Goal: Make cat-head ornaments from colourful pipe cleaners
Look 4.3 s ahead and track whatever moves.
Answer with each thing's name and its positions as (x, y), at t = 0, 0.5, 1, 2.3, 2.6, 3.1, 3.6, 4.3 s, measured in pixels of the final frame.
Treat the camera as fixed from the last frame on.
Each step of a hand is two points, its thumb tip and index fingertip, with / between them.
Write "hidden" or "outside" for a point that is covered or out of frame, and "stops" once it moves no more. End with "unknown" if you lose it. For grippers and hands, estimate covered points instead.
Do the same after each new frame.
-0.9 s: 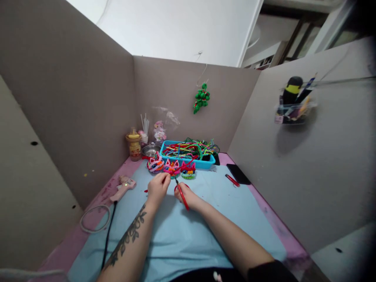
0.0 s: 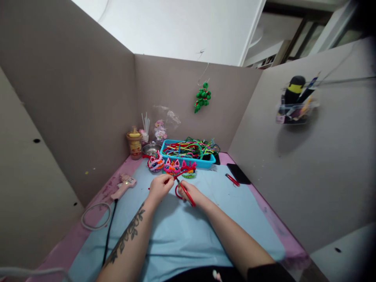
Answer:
red and yellow scissors: (183, 190) (185, 187) (223, 185) (225, 188) stops
bunch of red pipe cleaner pieces: (176, 177) (175, 177) (172, 177) (177, 176) (183, 182) (186, 176) (185, 175) (182, 174)
left hand: (171, 179)/(174, 183) (171, 179)/(173, 183) (167, 174)/(169, 174) (176, 179)/(178, 181) (182, 185)/(183, 189) (177, 181)/(179, 178) (173, 177)/(171, 179) (169, 172)/(167, 175)
right hand: (177, 191)/(181, 192) (178, 185)/(183, 189) (225, 188)/(226, 188) (180, 176)/(176, 171) (187, 179)/(185, 182) (200, 174)/(198, 175) (200, 174)/(199, 175) (196, 174)/(196, 176)

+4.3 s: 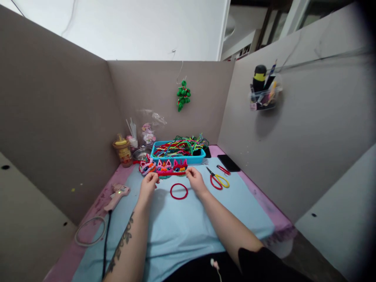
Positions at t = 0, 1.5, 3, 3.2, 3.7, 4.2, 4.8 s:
bunch of red pipe cleaner pieces: (172, 174) (176, 178) (172, 179) (171, 179) (170, 181) (175, 186) (172, 180)
left hand: (159, 175)/(158, 178) (177, 185)/(177, 192) (169, 178)/(168, 181) (168, 177)/(167, 181) (168, 178)/(165, 183) (178, 185)/(175, 190) (172, 180)/(170, 183)
right hand: (186, 171)/(187, 174) (175, 181)/(178, 184) (176, 181)/(174, 180) (175, 181)/(175, 181) (183, 172)/(182, 176) (183, 174)/(184, 177) (175, 181)/(176, 178)

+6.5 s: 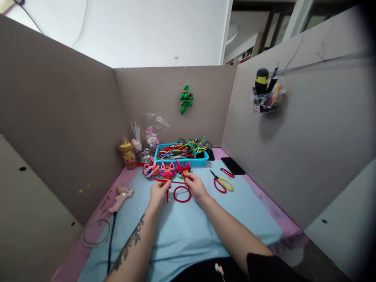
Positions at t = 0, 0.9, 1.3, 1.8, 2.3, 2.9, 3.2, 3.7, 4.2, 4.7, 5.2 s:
bunch of red pipe cleaner pieces: (171, 182) (174, 181) (174, 183) (173, 183) (176, 183) (178, 186) (179, 187) (179, 186) (179, 184) (182, 180) (178, 184)
left hand: (171, 181)/(170, 184) (175, 183)/(175, 185) (175, 183)/(173, 187) (174, 182)/(172, 185) (177, 183)/(174, 185) (180, 186)/(176, 185) (180, 190)/(175, 184) (180, 190)/(174, 185) (181, 189)/(175, 182) (173, 180)/(172, 180) (180, 186)/(178, 189)
right hand: (185, 179)/(183, 175) (179, 185)/(174, 183) (179, 186)/(173, 185) (179, 187)/(178, 184) (179, 185)/(179, 184) (178, 185)/(178, 188) (178, 185)/(180, 189) (178, 185)/(181, 189) (179, 183)/(180, 187) (182, 178)/(183, 183) (178, 185)/(181, 188)

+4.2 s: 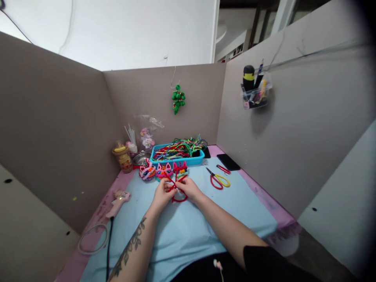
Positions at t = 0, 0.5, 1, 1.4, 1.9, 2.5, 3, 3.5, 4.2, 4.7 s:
bunch of red pipe cleaner pieces: (176, 184) (179, 180) (175, 184) (174, 184) (169, 180) (167, 180) (175, 187) (169, 181) (174, 183) (174, 184)
left hand: (178, 190)/(171, 182) (169, 181)/(169, 181) (176, 186)/(175, 189) (174, 186)/(174, 188) (168, 181)/(168, 184) (165, 179)/(165, 182) (175, 186)/(174, 188) (168, 181)/(168, 183) (172, 185)/(174, 185) (171, 186)/(174, 185)
right hand: (175, 183)/(177, 187) (179, 178)/(180, 183) (175, 186)/(177, 188) (174, 185)/(175, 187) (175, 184)/(176, 179) (171, 190)/(173, 192) (180, 182)/(181, 182) (180, 178)/(180, 175) (174, 185)/(175, 184) (174, 187)/(174, 186)

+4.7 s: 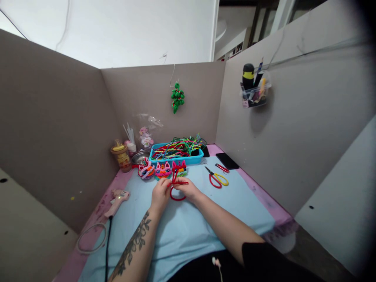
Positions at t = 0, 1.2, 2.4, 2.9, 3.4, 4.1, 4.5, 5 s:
bunch of red pipe cleaner pieces: (173, 183) (173, 185) (177, 181) (179, 184) (182, 170) (177, 175) (179, 179) (179, 179)
left hand: (170, 185)/(173, 184) (171, 185)/(171, 190) (176, 188)/(179, 187) (178, 190)/(181, 191) (177, 186)/(169, 174) (177, 186)/(175, 191) stops
right hand: (173, 186)/(173, 185) (175, 185)/(175, 188) (176, 179)/(178, 182) (177, 181)/(178, 183) (184, 170)/(185, 171) (177, 176)/(179, 179) (178, 176)/(181, 177) (179, 176)/(181, 177)

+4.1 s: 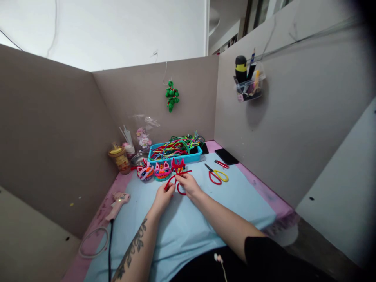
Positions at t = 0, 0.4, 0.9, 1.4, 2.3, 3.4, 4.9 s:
bunch of red pipe cleaner pieces: (176, 175) (178, 178) (178, 178) (180, 177) (180, 175) (168, 180) (172, 185)
left hand: (176, 186)/(175, 190) (176, 186)/(174, 190) (176, 186)/(174, 190) (175, 187)/(174, 190) (175, 187)/(174, 179) (166, 180)/(166, 186) (173, 187)/(170, 184)
right hand: (175, 176)/(178, 179) (177, 175)/(180, 176) (178, 176)/(180, 176) (178, 176)/(180, 177) (179, 174)/(182, 176) (171, 189)/(172, 190) (175, 189)/(171, 186)

